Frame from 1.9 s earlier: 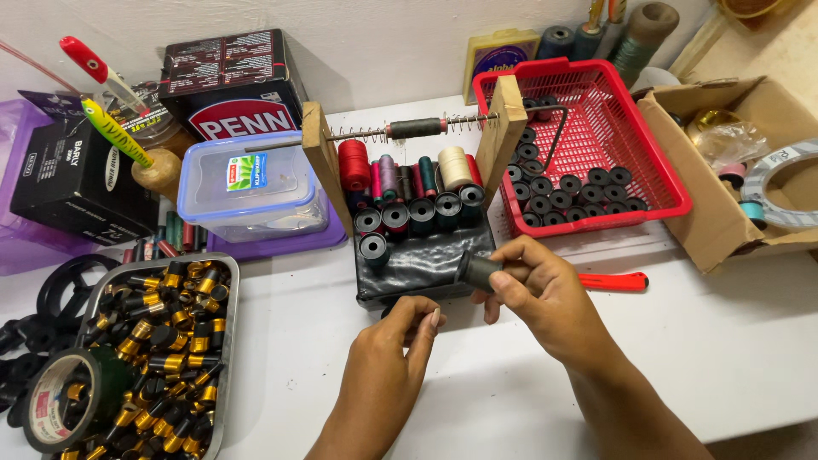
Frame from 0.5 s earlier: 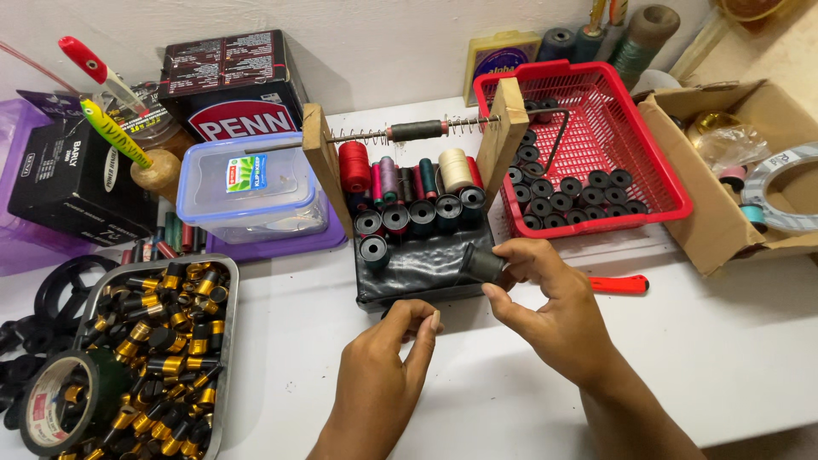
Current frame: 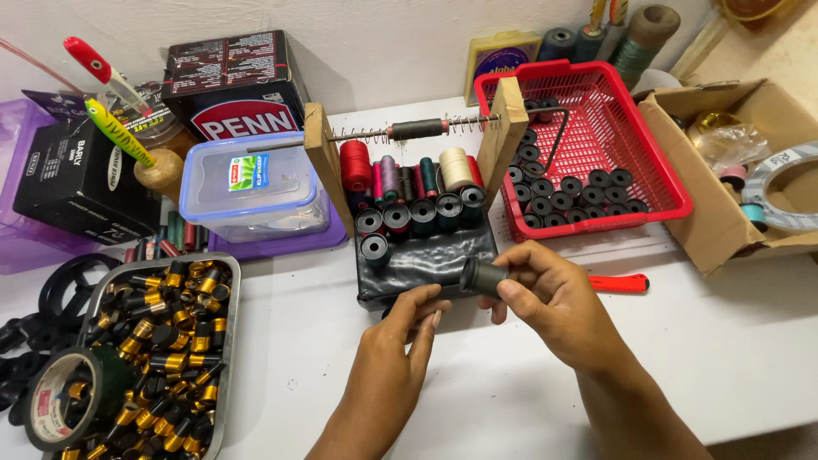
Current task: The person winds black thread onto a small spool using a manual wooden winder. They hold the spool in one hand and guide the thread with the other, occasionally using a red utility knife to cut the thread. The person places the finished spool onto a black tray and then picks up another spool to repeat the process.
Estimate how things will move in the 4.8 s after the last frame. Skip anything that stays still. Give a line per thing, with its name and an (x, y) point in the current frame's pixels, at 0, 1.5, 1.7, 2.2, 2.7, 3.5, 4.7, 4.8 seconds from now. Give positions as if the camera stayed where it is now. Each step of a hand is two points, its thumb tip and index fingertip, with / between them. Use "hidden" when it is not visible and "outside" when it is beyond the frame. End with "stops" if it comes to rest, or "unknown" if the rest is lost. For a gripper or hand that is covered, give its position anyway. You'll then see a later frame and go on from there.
small black spool wound with dark thread: (483, 277) (484, 263) (483, 267) (476, 294) (458, 299) (473, 268) (490, 250) (489, 250)
left hand: (435, 320)/(441, 289) (426, 321)/(431, 318) (435, 319)/(438, 309) (431, 319)/(436, 281) (401, 308)/(400, 299) (417, 317)/(421, 311) (435, 327)/(439, 315) (434, 326)/(439, 316)
right hand: (502, 285)/(493, 276) (489, 290)/(499, 255) (488, 294)/(496, 260) (497, 297)/(483, 292) (472, 326)/(466, 296) (482, 292)/(480, 261) (494, 274)/(496, 235) (493, 274)/(495, 238)

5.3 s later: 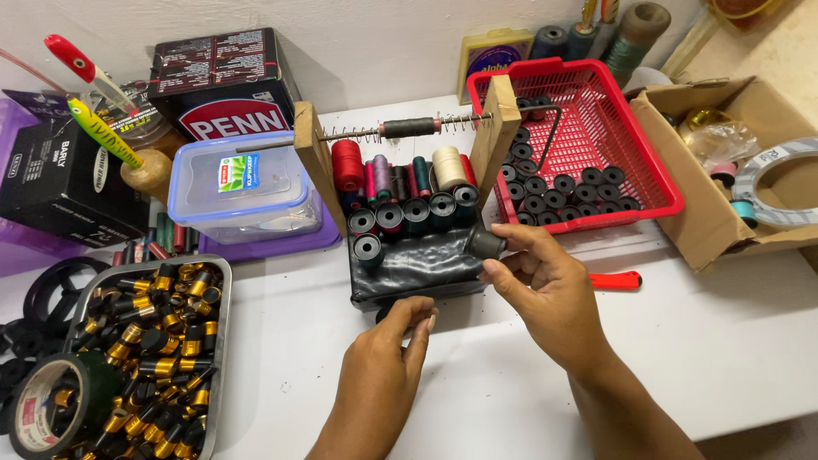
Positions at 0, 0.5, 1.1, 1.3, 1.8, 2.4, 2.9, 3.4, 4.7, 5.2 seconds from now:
small black spool wound with dark thread: (484, 244) (471, 272) (464, 302) (458, 355) (459, 275) (465, 265) (474, 266) (463, 361) (478, 264) (465, 287)
left hand: (428, 325)/(433, 309) (427, 323)/(428, 291) (423, 321)/(423, 280) (410, 314)/(409, 272) (411, 322)/(415, 320) (426, 319)/(426, 303) (430, 322)/(428, 295) (417, 316)/(421, 285) (429, 321)/(431, 300) (443, 326)/(432, 292)
right hand: (488, 267)/(491, 231) (489, 265)/(479, 276) (482, 290)/(472, 303) (474, 353)/(464, 341) (465, 300)/(467, 269) (467, 293)/(475, 260) (486, 274)/(482, 263) (482, 366)/(466, 346) (485, 281)/(488, 262) (481, 273)/(475, 294)

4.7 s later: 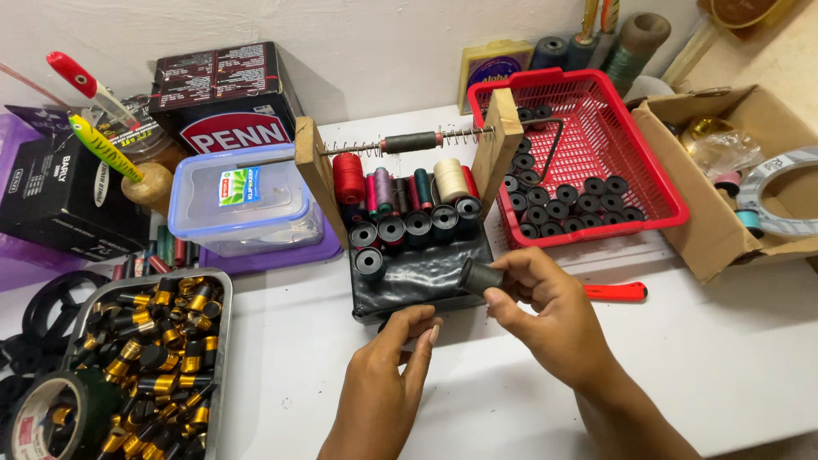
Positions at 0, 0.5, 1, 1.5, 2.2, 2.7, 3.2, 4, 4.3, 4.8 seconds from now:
small black spool wound with dark thread: (482, 277) (468, 301) (450, 317) (450, 316) (464, 291) stops
left hand: (432, 336)/(434, 315) (447, 342)/(435, 307) (448, 335)/(442, 310) (450, 336)/(445, 313) (454, 346)/(446, 294) (454, 347)/(442, 293) stops
right hand: (488, 295)/(492, 275) (485, 288)/(479, 309) (478, 322)/(462, 285) (451, 335)/(439, 304) (457, 306)/(451, 278) (467, 298)/(445, 276) (460, 304)/(445, 274) (453, 310)/(445, 277) (462, 308)/(446, 270) (454, 312)/(443, 275)

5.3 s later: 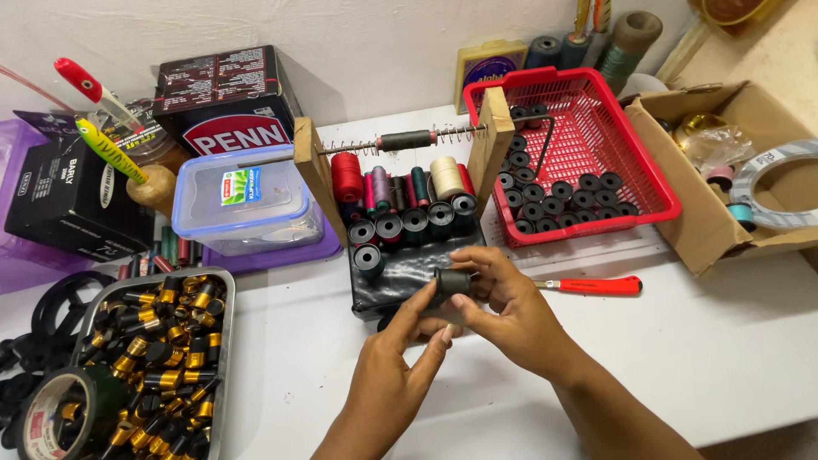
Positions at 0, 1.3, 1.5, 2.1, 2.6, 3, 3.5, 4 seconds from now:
right hand: (457, 301)/(451, 261) (454, 299)/(444, 267) (455, 300)/(438, 267) (453, 299)/(436, 268) (454, 302)/(446, 271) (460, 301)/(452, 269) (462, 291)/(451, 267) (460, 294)/(443, 268)

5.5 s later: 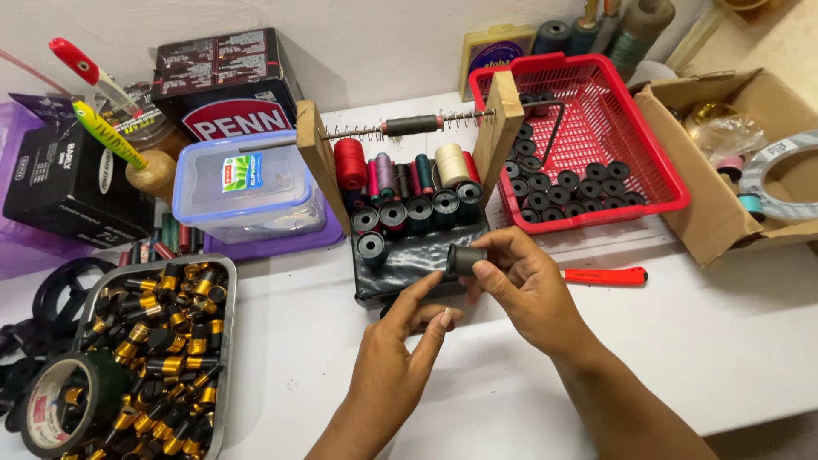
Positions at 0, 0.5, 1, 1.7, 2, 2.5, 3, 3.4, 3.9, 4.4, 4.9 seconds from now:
small black spool wound with dark thread: (467, 261) (470, 291) (466, 291) (477, 261) (479, 256) (473, 274) (463, 361) (467, 277) (477, 261) (474, 302) (463, 286)
left hand: (446, 319)/(439, 274) (440, 314)/(436, 270) (407, 310)/(408, 304) (424, 316)/(431, 319) (429, 312)/(433, 310) (431, 314)/(428, 272) (401, 298)/(390, 259) (410, 312)/(414, 307) (421, 316)/(427, 313) (429, 315)/(433, 284) (410, 315)/(417, 313)
right hand: (477, 266)/(474, 252) (488, 291)/(476, 277) (468, 313)/(468, 287) (480, 288)/(493, 251) (483, 273)/(491, 252) (488, 274)/(484, 275) (481, 370)/(472, 347) (471, 303)/(474, 274) (480, 287)/(491, 254) (489, 314)/(485, 291) (471, 311)/(472, 283)

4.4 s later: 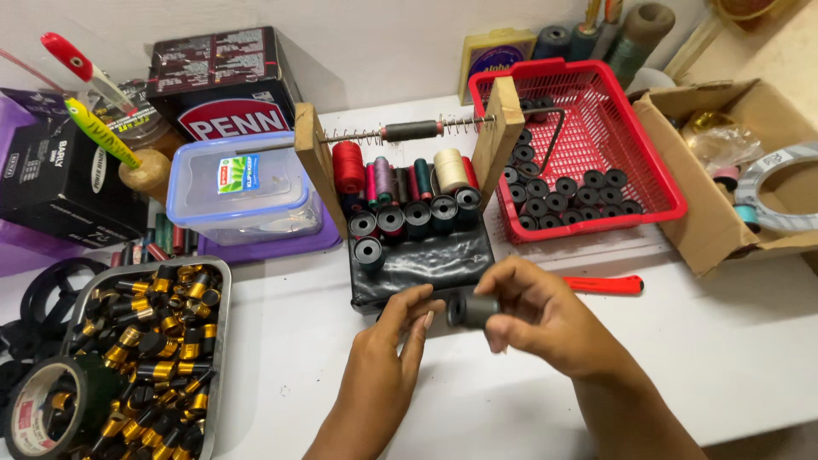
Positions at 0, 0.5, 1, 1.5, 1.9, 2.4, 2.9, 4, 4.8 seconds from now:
small black spool wound with dark thread: (473, 310) (462, 294) (474, 273) (477, 276) (475, 292) (457, 365) (463, 288) (455, 302) (442, 298)
left hand: (427, 322)/(432, 291) (408, 323)/(415, 321) (423, 325)/(429, 324) (427, 322)/(429, 292) (431, 324)/(432, 290) (404, 311)/(406, 294) (419, 329)/(423, 331) (448, 329)/(437, 281) (433, 318)/(427, 281)
right hand: (489, 323)/(484, 299) (469, 318)/(471, 290) (478, 298)/(486, 267) (486, 292)/(488, 272) (495, 300)/(487, 287) (478, 380)/(464, 355) (470, 315)/(472, 285) (470, 308)/(464, 292) (575, 294)/(540, 317)

